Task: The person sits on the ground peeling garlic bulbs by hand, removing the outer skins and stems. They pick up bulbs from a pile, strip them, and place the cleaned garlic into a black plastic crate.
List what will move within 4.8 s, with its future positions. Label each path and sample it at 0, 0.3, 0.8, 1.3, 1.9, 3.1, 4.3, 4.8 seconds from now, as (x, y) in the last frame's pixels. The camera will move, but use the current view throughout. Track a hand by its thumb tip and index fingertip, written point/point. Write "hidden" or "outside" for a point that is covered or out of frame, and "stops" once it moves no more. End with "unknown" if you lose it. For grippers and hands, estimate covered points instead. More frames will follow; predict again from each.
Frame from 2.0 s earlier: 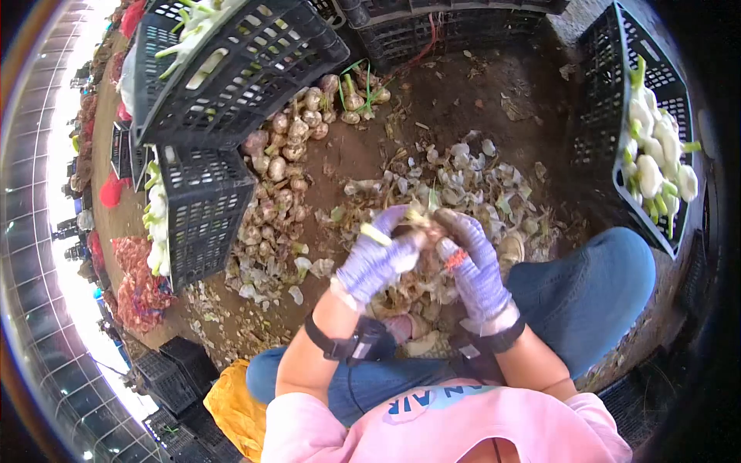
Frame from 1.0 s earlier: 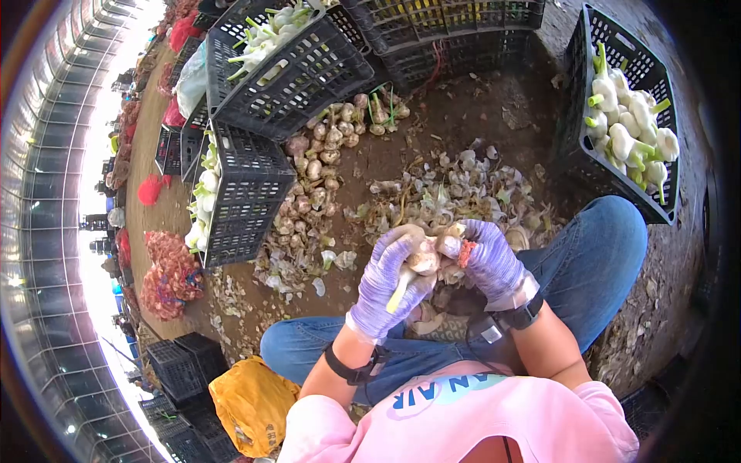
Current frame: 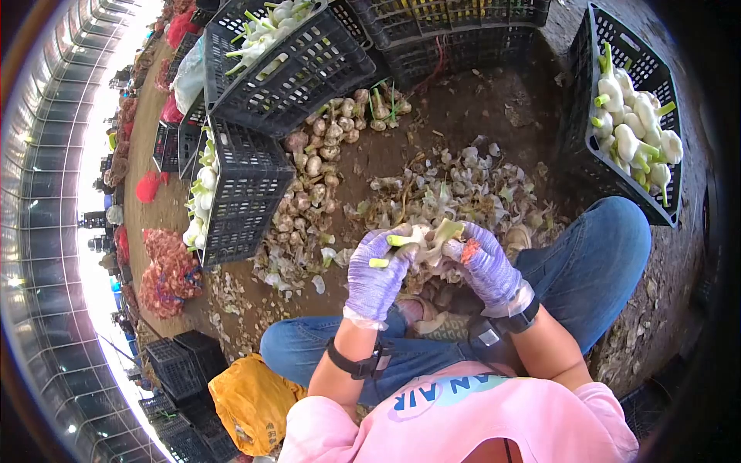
white garlic bulb with long pale stem: (405, 253) (386, 279) (394, 280) (387, 289) (383, 297) (530, 188) hidden hidden
garlic bulb with green stem: (421, 241) (413, 251) (425, 265) (423, 251) (409, 281) (576, 112) hidden hidden
green string: (391, 102) (391, 102) (391, 102) (391, 102) (391, 102) (391, 102) (391, 102) (360, 134)
bunch of unpeeled garlic bulbs: (386, 109) (386, 109) (386, 109) (386, 109) (386, 109) (386, 109) (382, 106) (356, 144)
left hand: (413, 252)/(410, 232) (399, 267)/(394, 252) (413, 278)/(409, 262) (413, 275)/(416, 266) (383, 277)/(385, 256) (518, 142)/(501, 108) (372, 101)/(358, 89) (364, 99)/(361, 95)
right hand: (451, 245)/(436, 234) (509, 194)/(494, 184) (442, 263)/(441, 239) (433, 272)/(437, 253) (441, 274)/(435, 244) (465, 211)/(462, 196) (393, 120)/(408, 109) (389, 106)/(398, 101)

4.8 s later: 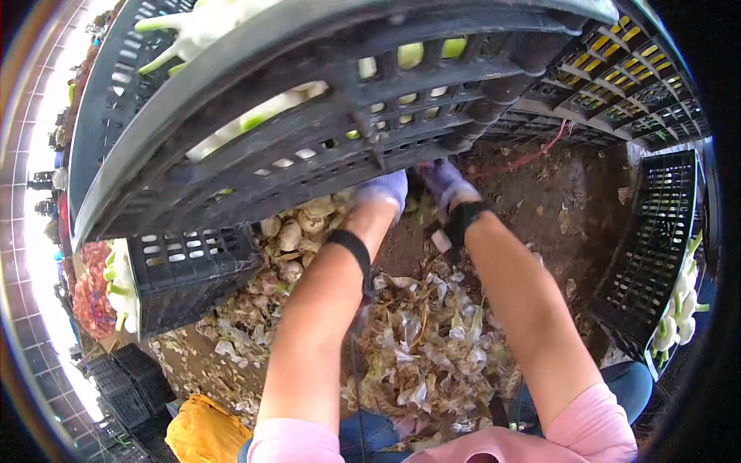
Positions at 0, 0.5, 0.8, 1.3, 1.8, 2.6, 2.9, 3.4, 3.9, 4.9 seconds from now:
green string: (376, 212) (320, 240) (279, 278) (500, 273) (474, 236) stops
bunch of unpeeled garlic bulbs: (367, 228) (318, 270) (330, 274) stops
large garlic bulb with green stem: hidden hidden (293, 400) (309, 364) (320, 337) (293, 405) outside (280, 430) (229, 452) hidden
left hand: (400, 156)/(392, 142) (293, 274)/(289, 262) (229, 340)/(238, 322) (488, 453)/(505, 383) (322, 345)/(309, 327) (311, 384)/(304, 357) outside (291, 448)/(285, 413) (247, 406)/(239, 383) unknown
right hand: (418, 158)/(426, 147) (333, 276)/(349, 253) (366, 346)/(366, 318) (439, 457)/(436, 441) (437, 431)/(435, 419) (426, 420)/(420, 409) (427, 420)/(420, 412) (411, 399)/(402, 395) (349, 421)/(348, 409) unknown

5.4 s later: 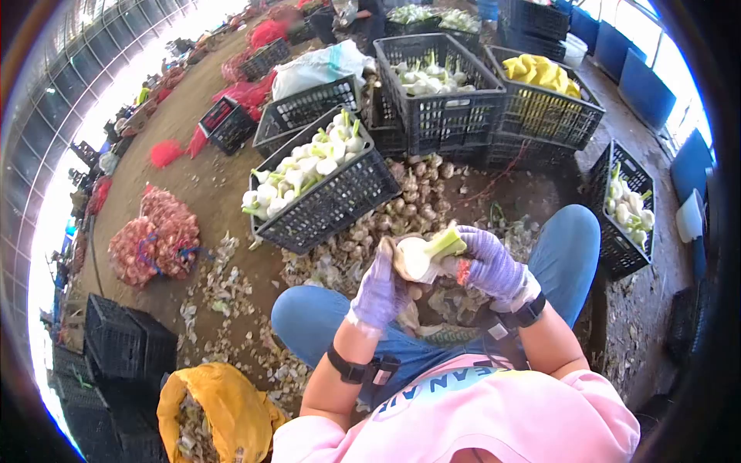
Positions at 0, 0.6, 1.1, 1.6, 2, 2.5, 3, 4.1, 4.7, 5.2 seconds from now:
large garlic bulb with green stem: (413, 258) (476, 239) (490, 223) (470, 233) (576, 154) hidden hidden hidden hidden hidden
small garlic bulb with green stem: hidden hidden hidden hidden hidden (430, 205) (490, 220) (483, 233) (490, 231) (492, 231)
left hand: (380, 241)/(418, 238) (472, 242)/(462, 227) (480, 211)/(472, 207) (455, 227)/(459, 230) (565, 172)/(553, 164) (438, 219)/(429, 207) (507, 234)/(483, 210) (480, 221)/(478, 225) (496, 245)/(485, 219) (504, 243)/(485, 220)
right hand: (447, 263)/(436, 247) (505, 231)/(490, 226) (517, 224)/(518, 200) (538, 199)/(529, 196) (500, 245)/(496, 245) (500, 223)/(495, 221) (509, 219)/(496, 218) (525, 219)/(503, 222) (509, 230)/(503, 225) (507, 231)/(501, 225)

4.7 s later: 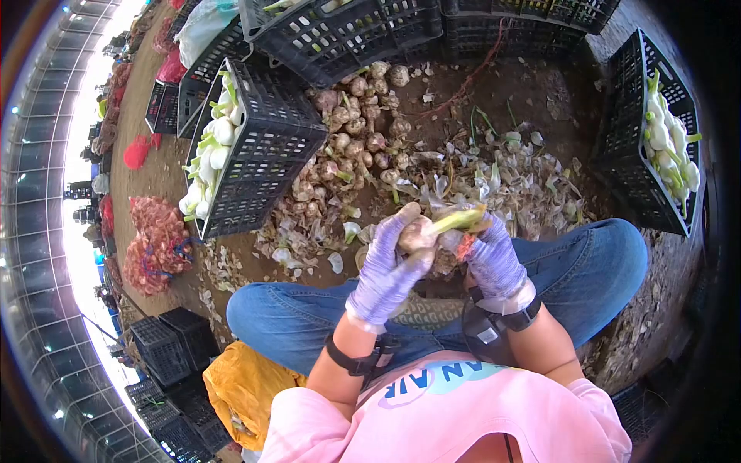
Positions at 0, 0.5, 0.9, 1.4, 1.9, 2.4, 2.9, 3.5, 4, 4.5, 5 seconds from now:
small garlic bulb with green stem: (416, 236) (419, 238) (420, 240) (415, 246) (420, 242) (423, 243) (403, 233) (399, 234) (396, 235) (406, 267) (409, 268)
round garlic bulb with green stem: (389, 177) (389, 177) (389, 177) (389, 177) (389, 177) (389, 177) (389, 177) (382, 166) (408, 204) (425, 242) (424, 227)
left hand: (430, 256)/(411, 209) (439, 261)/(410, 214) (422, 255)/(406, 209) (432, 274)/(410, 210) (428, 267)/(412, 215) (429, 270)/(412, 215) (389, 240)/(391, 217) (398, 170)/(384, 173) (397, 218)/(387, 180) (430, 274)/(414, 233) (399, 226)/(410, 211)
right hand: (447, 239)/(443, 218) (443, 242)/(440, 219) (462, 222)/(454, 216) (438, 259)/(436, 231) (446, 250)/(443, 213) (439, 255)/(439, 229) (487, 190)/(485, 184) (459, 191)/(464, 178) (433, 225)/(431, 208) (449, 237)/(435, 225) (453, 227)/(446, 209)

